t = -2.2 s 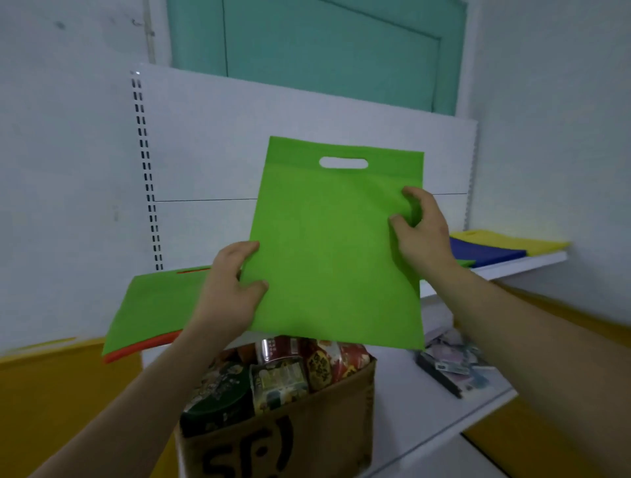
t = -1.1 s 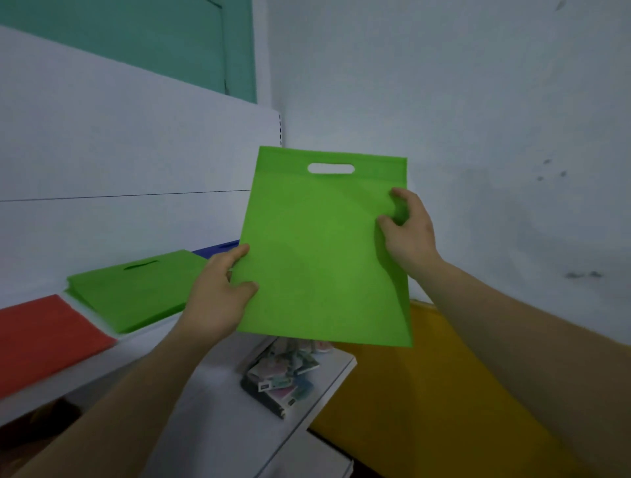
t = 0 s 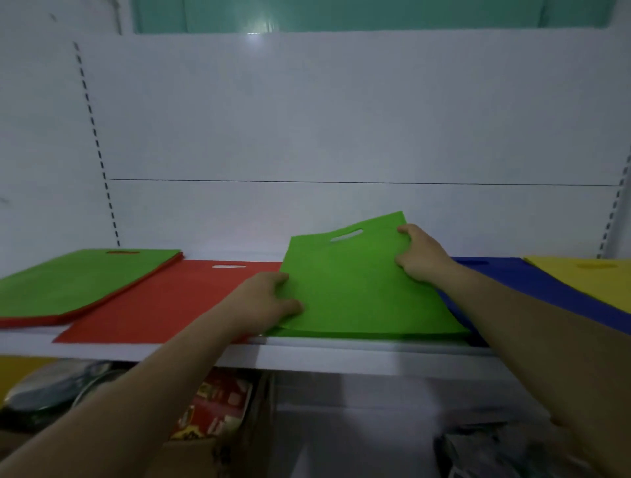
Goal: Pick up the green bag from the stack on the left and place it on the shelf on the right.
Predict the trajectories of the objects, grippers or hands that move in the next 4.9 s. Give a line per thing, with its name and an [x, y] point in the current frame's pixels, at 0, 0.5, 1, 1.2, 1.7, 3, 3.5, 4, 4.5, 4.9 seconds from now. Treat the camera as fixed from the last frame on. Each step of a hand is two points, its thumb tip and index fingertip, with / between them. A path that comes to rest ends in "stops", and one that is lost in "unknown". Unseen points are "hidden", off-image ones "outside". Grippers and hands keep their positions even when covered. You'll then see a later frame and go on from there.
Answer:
green bag: [74, 281] [74, 281] [74, 281] [74, 281] [74, 281] [105, 292] [98, 270] [60, 270] [51, 276] [127, 377]
left hand: [304, 303]/[286, 269] [331, 336]/[319, 287] [320, 334]/[310, 294] [320, 332]/[310, 292] [296, 307]/[287, 272] [14, 290]/[22, 264] [15, 279]/[23, 263] outside outside [53, 362]/[89, 285]
right hand: [400, 256]/[399, 227] [382, 283]/[392, 266] [382, 284]/[394, 278] [382, 285]/[395, 285] [364, 263]/[379, 251] [132, 254]/[168, 256] [123, 227]/[135, 230] [95, 211]/[107, 189] [90, 227]/[109, 172] [221, 307]/[273, 202]

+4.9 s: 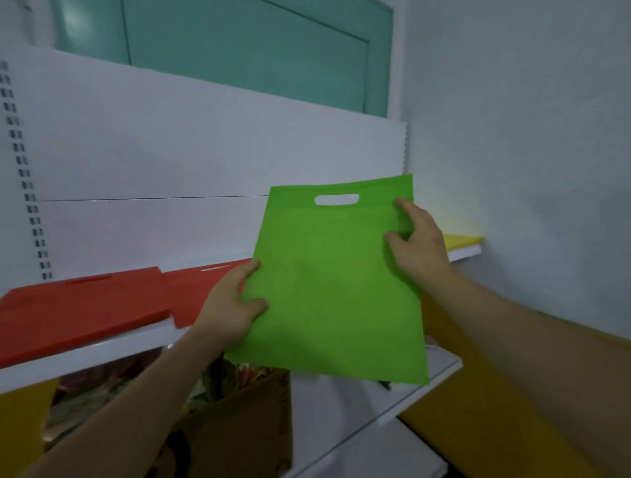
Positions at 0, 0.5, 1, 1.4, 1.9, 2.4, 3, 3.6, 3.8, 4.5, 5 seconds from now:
green bag: [335, 281] [484, 289] [479, 261] [409, 241] [332, 245] [323, 262] [318, 260] [319, 266] [316, 264] [316, 265] [315, 258]
left hand: [266, 303]/[259, 260] [418, 292]/[413, 257] [428, 262]/[424, 235] [379, 243]/[371, 220] [322, 247]/[305, 227] [345, 270]/[320, 257] [341, 269]/[313, 260] [345, 276]/[317, 262] [353, 272]/[316, 263] [365, 266]/[320, 262] [330, 264]/[307, 251]
right hand: [390, 232]/[397, 199] [555, 252]/[569, 220] [540, 230]/[556, 207] [448, 214]/[453, 195] [362, 222]/[358, 204] [343, 247]/[339, 237] [339, 251]/[336, 246] [338, 249]/[339, 242] [338, 252]/[338, 240] [338, 249]/[346, 252] [328, 240]/[327, 233]

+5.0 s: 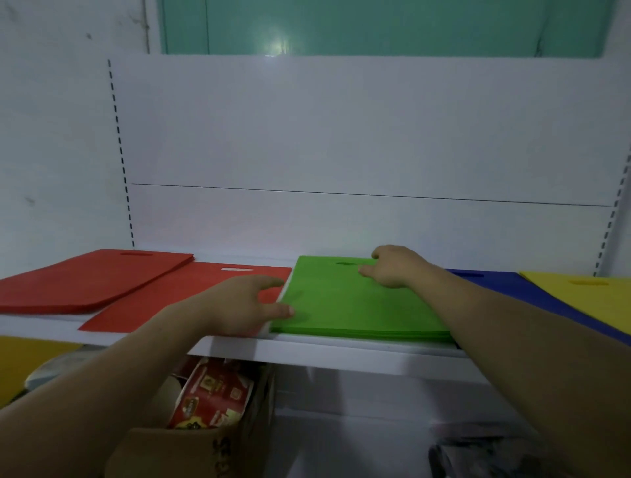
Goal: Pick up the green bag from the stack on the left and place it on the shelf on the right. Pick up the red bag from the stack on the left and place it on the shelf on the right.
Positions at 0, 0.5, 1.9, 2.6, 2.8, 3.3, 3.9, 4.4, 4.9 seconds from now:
red bag: [89, 279] [89, 279] [117, 271] [74, 244] [98, 241] [228, 273] [246, 264] [252, 276] [254, 296]
left hand: [295, 307]/[287, 275] [58, 310]/[72, 270] [29, 275]/[40, 257] outside outside [46, 305]/[64, 249] [87, 273]/[98, 235] [122, 279]/[134, 249] [131, 328]/[156, 285]
right hand: [358, 266]/[374, 254] [175, 263]/[211, 244] [134, 231]/[152, 235] [46, 176]/[57, 142] [44, 174]/[58, 129] [198, 224]/[222, 147] [254, 233]/[273, 177] [262, 236]/[270, 206] [266, 266]/[277, 249]

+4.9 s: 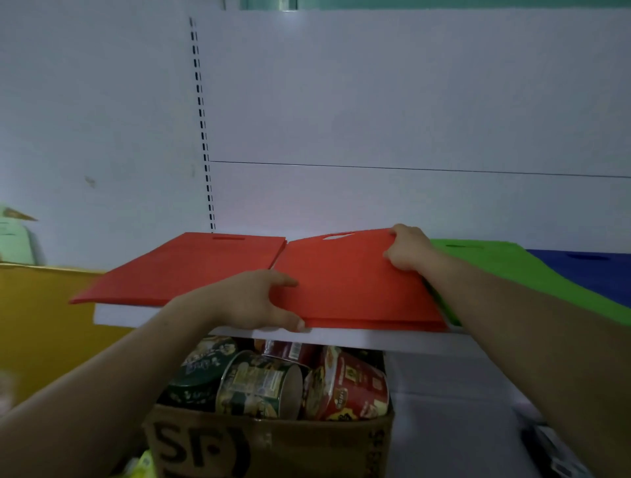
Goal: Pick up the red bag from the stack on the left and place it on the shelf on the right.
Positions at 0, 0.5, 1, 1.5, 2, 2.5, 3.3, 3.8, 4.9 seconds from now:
red bag: [187, 268] [187, 268] [187, 268] [187, 268] [187, 268] [187, 268] [233, 274] [224, 249] [345, 239]
left hand: [307, 323]/[300, 274] [307, 323]/[305, 284] [308, 304]/[299, 273] [287, 284]/[268, 258] [167, 272]/[160, 247] [123, 270]/[127, 253] [133, 281]/[132, 263] [127, 283]/[129, 264] [195, 282]/[200, 229]
right hand: [388, 251]/[391, 232] [361, 270]/[375, 269] [352, 258]/[366, 255] [330, 252]/[339, 238] [242, 247]/[264, 233] [214, 254]/[246, 243] [245, 257]/[266, 245] [244, 209]/[237, 174] [422, 221]/[456, 135]

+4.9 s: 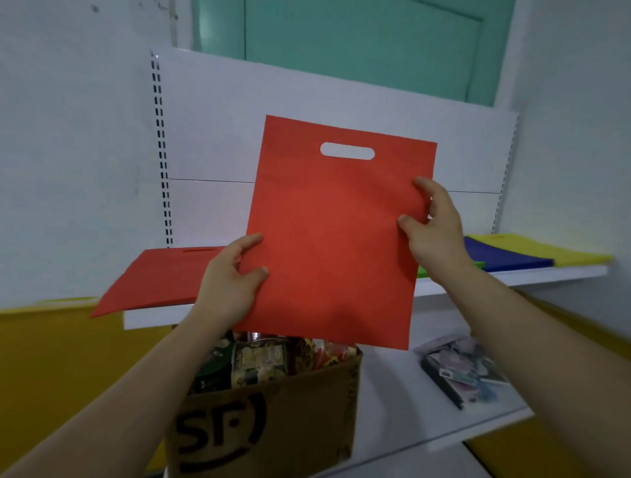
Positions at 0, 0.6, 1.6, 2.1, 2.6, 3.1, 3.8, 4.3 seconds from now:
red bag: [335, 234] [354, 238] [296, 282] [295, 280] [368, 271] stops
red bag: [160, 279] [160, 279] [160, 279] [160, 279] [160, 279] [160, 279] [201, 275] [186, 247]
left hand: [265, 266]/[264, 230] [332, 271]/[323, 236] [320, 293]/[301, 268] [319, 293]/[300, 273] [278, 272]/[255, 259] [159, 276]/[139, 268] [152, 280]/[137, 270] [141, 278]/[127, 252]
right hand: [403, 214]/[414, 175] [444, 216]/[452, 183] [339, 253]/[338, 238] [337, 263]/[338, 260] [306, 254]/[307, 246] [235, 256]/[254, 253] [233, 261]/[249, 264] [224, 229]/[229, 215]

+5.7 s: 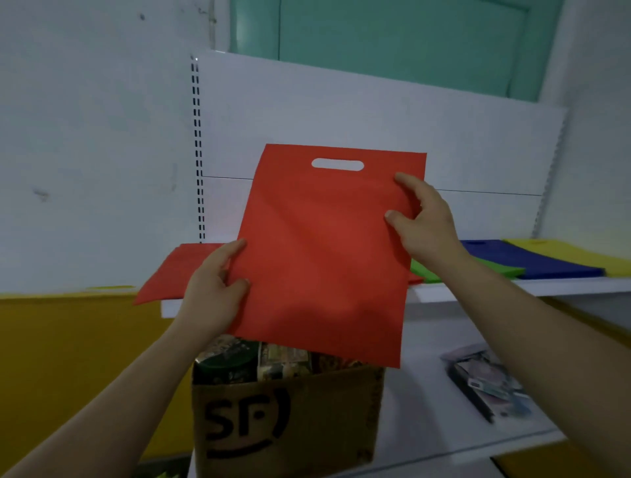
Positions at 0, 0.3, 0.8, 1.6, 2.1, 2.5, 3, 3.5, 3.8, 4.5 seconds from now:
red bag: [323, 251] [407, 278] [395, 266] [342, 264] [338, 273] [338, 272] [327, 280] stops
left hand: [245, 281]/[245, 237] [338, 305]/[335, 258] [345, 286]/[340, 245] [329, 268]/[308, 248] [346, 293]/[327, 267] [343, 292]/[329, 271] [335, 267]/[313, 253] [276, 274]/[250, 259] [215, 273]/[193, 259] [192, 264]/[177, 253]
right hand: [388, 210]/[394, 172] [479, 233]/[483, 194] [457, 239]/[462, 201] [374, 237]/[374, 219] [355, 261]/[354, 257] [357, 261]/[358, 259] [349, 244]/[348, 231] [303, 246]/[303, 232] [261, 248]/[270, 237] [260, 244]/[275, 245]

